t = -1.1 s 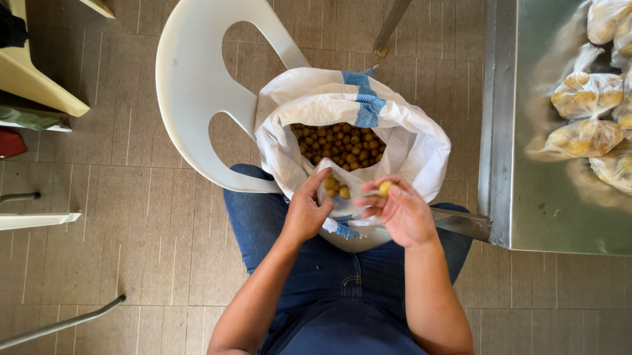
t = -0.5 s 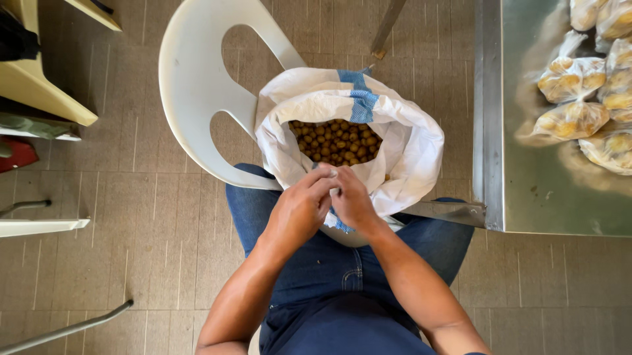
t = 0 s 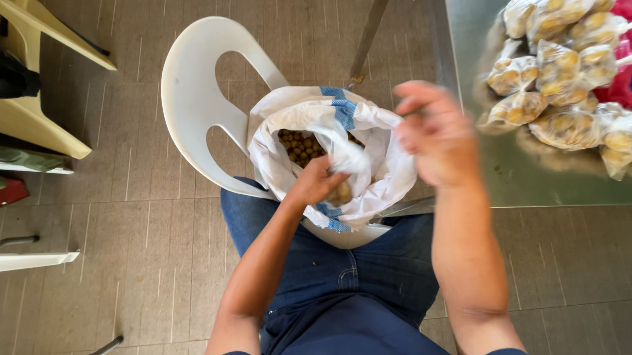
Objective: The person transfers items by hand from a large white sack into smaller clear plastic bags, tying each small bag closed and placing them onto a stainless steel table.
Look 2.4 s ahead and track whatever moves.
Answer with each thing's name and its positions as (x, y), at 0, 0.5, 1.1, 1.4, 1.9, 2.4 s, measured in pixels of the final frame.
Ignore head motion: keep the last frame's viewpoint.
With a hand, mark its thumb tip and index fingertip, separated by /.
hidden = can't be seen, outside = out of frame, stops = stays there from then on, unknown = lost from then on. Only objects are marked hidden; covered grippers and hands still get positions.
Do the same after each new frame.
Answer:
clear plastic bag of small yellow fruits: (344, 177) (336, 175) (360, 185) (376, 183) (348, 207) (340, 230)
left hand: (350, 176)/(347, 162) (358, 180)/(367, 152) (356, 207)/(355, 200) (356, 205)/(352, 205) (325, 215)/(317, 214) (335, 243)/(325, 238)
right hand: (402, 128)/(409, 93) (337, 193)/(339, 169) (381, 161)/(368, 147) (461, 132)/(417, 127) (385, 196)/(393, 193) (337, 254)/(335, 209)

